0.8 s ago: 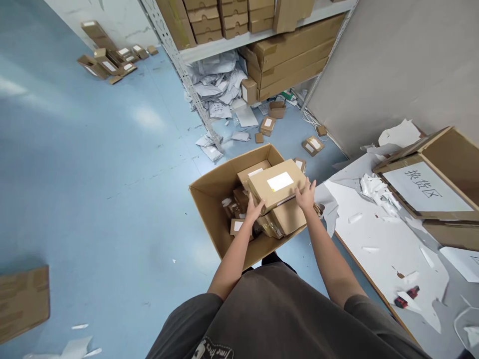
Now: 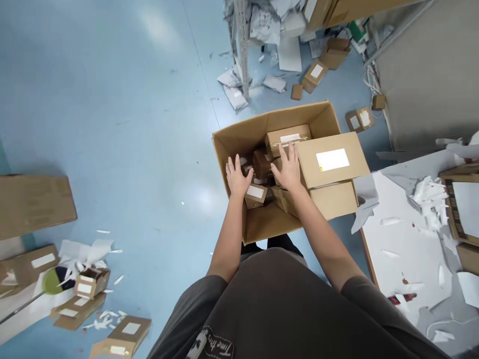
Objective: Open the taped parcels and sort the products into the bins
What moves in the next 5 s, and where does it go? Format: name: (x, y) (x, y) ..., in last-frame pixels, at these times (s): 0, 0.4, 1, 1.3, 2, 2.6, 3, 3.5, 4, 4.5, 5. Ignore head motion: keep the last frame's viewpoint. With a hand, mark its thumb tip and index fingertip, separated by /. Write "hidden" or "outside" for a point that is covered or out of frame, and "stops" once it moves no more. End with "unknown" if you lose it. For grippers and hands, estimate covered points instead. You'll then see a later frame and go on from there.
small brown parcel with white label: (255, 194) (255, 194) (257, 191) (257, 192) (255, 184) (251, 154) (274, 119) (304, 125) (299, 134) stops
left hand: (251, 170)/(237, 156) (255, 182)/(246, 173) (256, 188)/(247, 180) (256, 188)/(248, 180) (253, 180)/(242, 172) (246, 151)/(228, 138) (266, 120)/(252, 96) (298, 124)/(291, 108) (303, 134)/(292, 127) (277, 127)/(270, 113) (245, 147)/(235, 133)
right hand: (272, 166)/(279, 145) (264, 181)/(266, 168) (260, 191)/(263, 182) (260, 192)/(262, 184) (258, 185)/(260, 176) (255, 157)/(257, 138) (283, 122)/(287, 97) (313, 121)/(318, 103) (306, 130)/(310, 116) (308, 123)/(315, 101) (264, 138)/(265, 112)

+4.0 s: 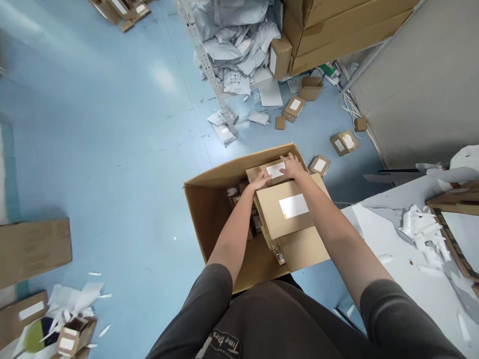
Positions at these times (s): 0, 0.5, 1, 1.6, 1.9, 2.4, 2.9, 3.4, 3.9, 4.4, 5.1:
long taped parcel with narrow white label: (245, 230) (245, 230) (245, 230) (245, 230) (245, 230) (248, 227) (247, 227) (248, 229) (241, 232) (219, 229) (241, 175)
left hand: (274, 175)/(266, 166) (246, 173)/(239, 160) (216, 195)/(207, 182) (237, 213)/(229, 207) (245, 220)/(237, 214) (246, 224)/(237, 220) (245, 223)/(238, 221) (244, 225)/(237, 224) (236, 230)/(229, 227) (212, 229)/(204, 222) (222, 176)/(216, 166)
right hand: (278, 171)/(281, 156) (273, 168)/(277, 148) (230, 187)/(228, 165) (243, 214)/(245, 202) (248, 218)/(249, 207) (248, 222)/(249, 214) (247, 226)/(250, 217) (246, 227)/(250, 220) (240, 229)/(244, 219) (220, 229)/(223, 212) (228, 206)/(241, 181)

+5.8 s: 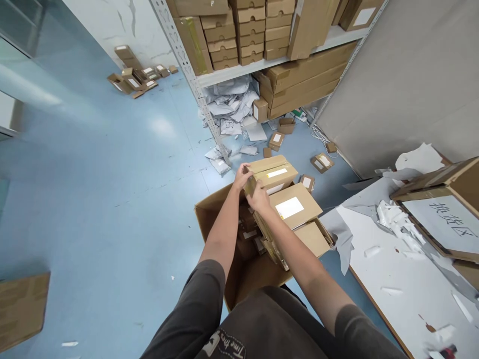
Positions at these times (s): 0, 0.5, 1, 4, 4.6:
left hand: (252, 173)/(251, 165) (258, 184)/(252, 175) (249, 190)/(245, 178) unknown
right hand: (249, 194)/(259, 179) (263, 193)/(266, 180) (262, 189)/(267, 173) (249, 227)/(247, 218) (250, 227)/(248, 219)

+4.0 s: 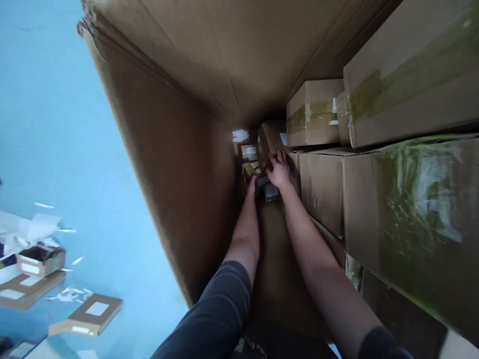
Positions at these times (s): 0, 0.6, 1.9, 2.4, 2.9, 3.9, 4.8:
small parcel with shiny yellow tape and white labels: hidden (253, 181) (257, 190) (255, 185) (264, 204) hidden hidden
right hand: (267, 170)/(268, 154) (268, 171)/(269, 156) (307, 156)/(359, 124) (326, 148)/(385, 89) unknown

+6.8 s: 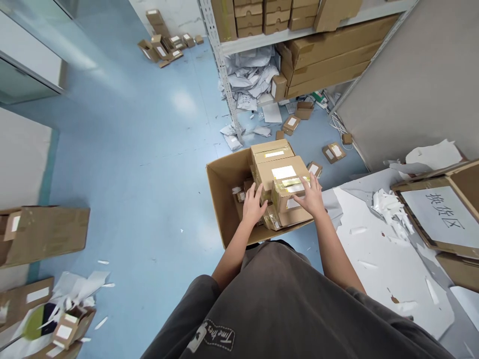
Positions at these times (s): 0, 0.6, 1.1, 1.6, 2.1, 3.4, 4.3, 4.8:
small parcel with shiny yellow tape and white labels: (292, 191) (292, 194) (292, 190) (266, 180) (243, 190) (244, 206) (245, 218) (244, 217)
left hand: (265, 201)/(262, 184) (274, 208)/(271, 186) (286, 212)/(272, 190) (259, 196)/(235, 180) (224, 198)/(228, 197) (248, 217)/(237, 215) unknown
right hand: (294, 195)/(299, 177) (303, 201)/(311, 183) (302, 203)/(315, 182) (285, 191)/(288, 169) (259, 189)/(257, 175) (242, 204)/(243, 192) (244, 217)/(245, 210) (244, 219)/(245, 212)

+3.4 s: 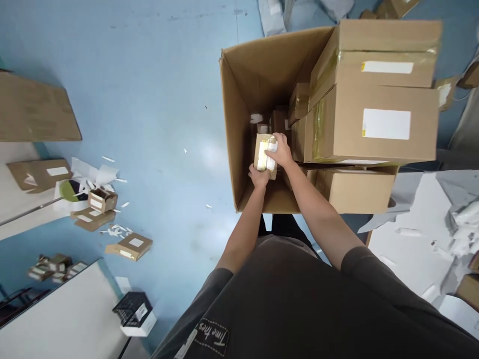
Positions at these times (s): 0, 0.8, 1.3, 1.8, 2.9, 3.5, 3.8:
small parcel with shiny yellow tape and white labels: (266, 154) (258, 161) (256, 158) (258, 157) (266, 169) stops
plain-topped tan cardboard parcel: (359, 190) (359, 190) (359, 190) (359, 190) (359, 190) (347, 190) (342, 191)
right hand: (265, 151)/(271, 133) (257, 161)/(260, 152) (255, 161)/(257, 152) (259, 161)/(260, 151) (378, 183)/(405, 158) (342, 209)/(364, 186) (345, 210)/(364, 188)

